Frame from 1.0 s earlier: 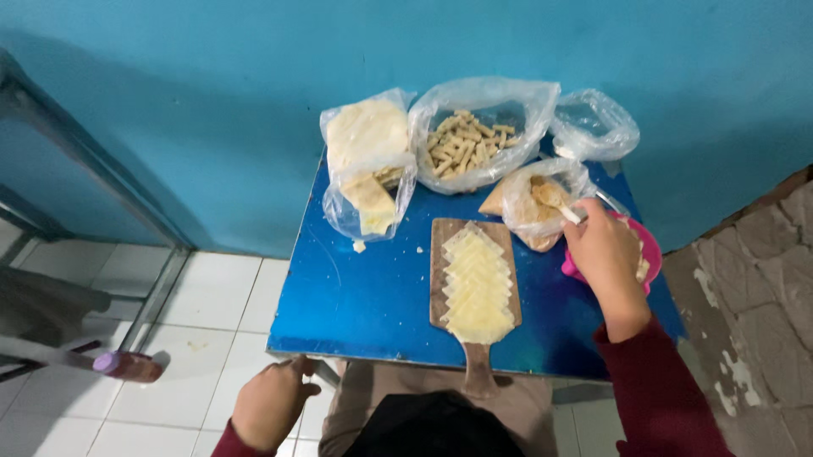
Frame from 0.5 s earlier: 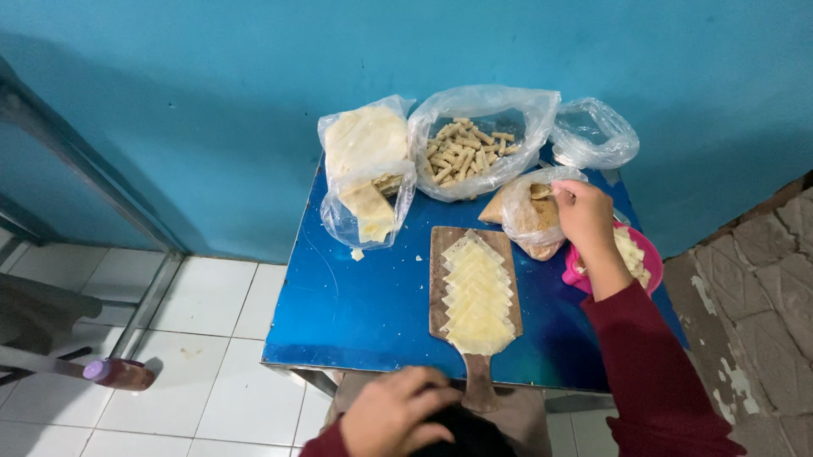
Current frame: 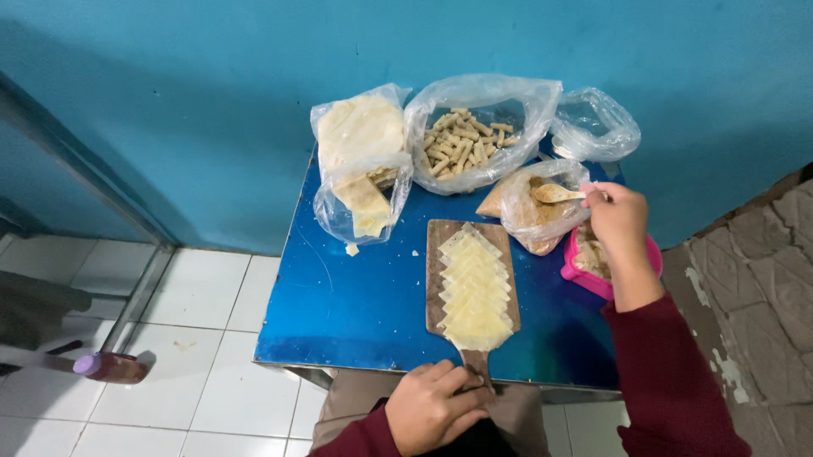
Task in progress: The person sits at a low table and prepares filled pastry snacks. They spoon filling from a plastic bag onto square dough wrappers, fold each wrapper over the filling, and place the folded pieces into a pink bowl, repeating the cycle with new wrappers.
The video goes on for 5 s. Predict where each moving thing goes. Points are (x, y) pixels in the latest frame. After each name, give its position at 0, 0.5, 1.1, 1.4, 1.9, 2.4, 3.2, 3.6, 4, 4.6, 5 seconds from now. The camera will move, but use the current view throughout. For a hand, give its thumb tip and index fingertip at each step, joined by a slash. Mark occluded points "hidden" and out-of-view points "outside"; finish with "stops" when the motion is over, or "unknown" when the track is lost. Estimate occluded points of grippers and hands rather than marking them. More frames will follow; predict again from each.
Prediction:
small white plastic spoon: (563, 194) (556, 195) (541, 275) (508, 310) (501, 320) (550, 211) (552, 218) stops
left hand: (483, 417)/(492, 398) (482, 403)/(489, 389) (458, 336)/(455, 332) (458, 324)/(444, 317) (459, 325)/(450, 320) (459, 330)/(460, 320) (463, 324)/(452, 309) (464, 324)/(454, 308) (465, 323)/(454, 309) (464, 324)/(461, 321) (465, 324)/(465, 309)
right hand: (582, 174)/(578, 172) (572, 179)/(565, 176) (584, 277)/(573, 273) (546, 311)/(539, 304) (538, 348)/(526, 330) (564, 230)/(560, 202) (519, 348)/(505, 327) (525, 331)/(508, 298) (537, 343)/(524, 312) (507, 327)/(512, 318) (500, 325)/(512, 304)

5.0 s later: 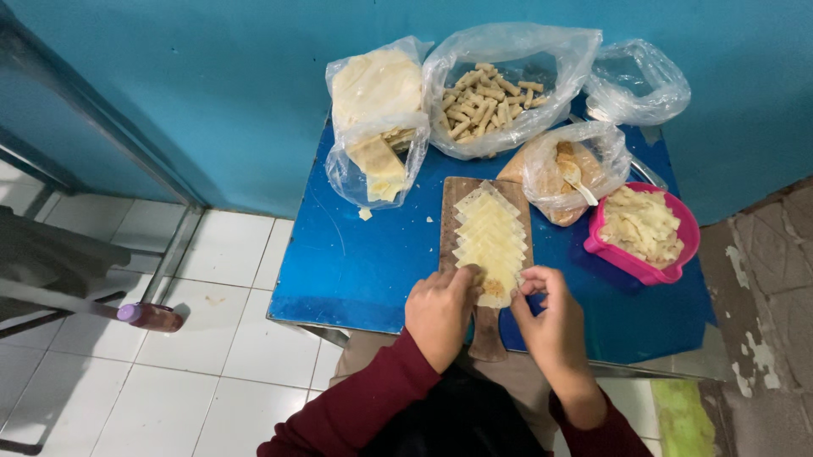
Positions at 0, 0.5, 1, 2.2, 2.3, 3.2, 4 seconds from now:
square pale yellow dough wrapper: (495, 286) (492, 286) (494, 286) (497, 283) (494, 283) (492, 275) (490, 256)
left hand: (476, 290)/(477, 275) (474, 286)/(477, 261) (480, 289)/(490, 255) (490, 289)/(485, 283) (489, 286)/(487, 282) (486, 275)/(483, 269) (487, 255)/(487, 253)
right hand: (514, 293)/(528, 273) (507, 289)/(520, 260) (511, 288)/(517, 260) (503, 285)/(505, 281) (504, 290)/(508, 285) (498, 272)/(497, 270) (502, 266)/(497, 260)

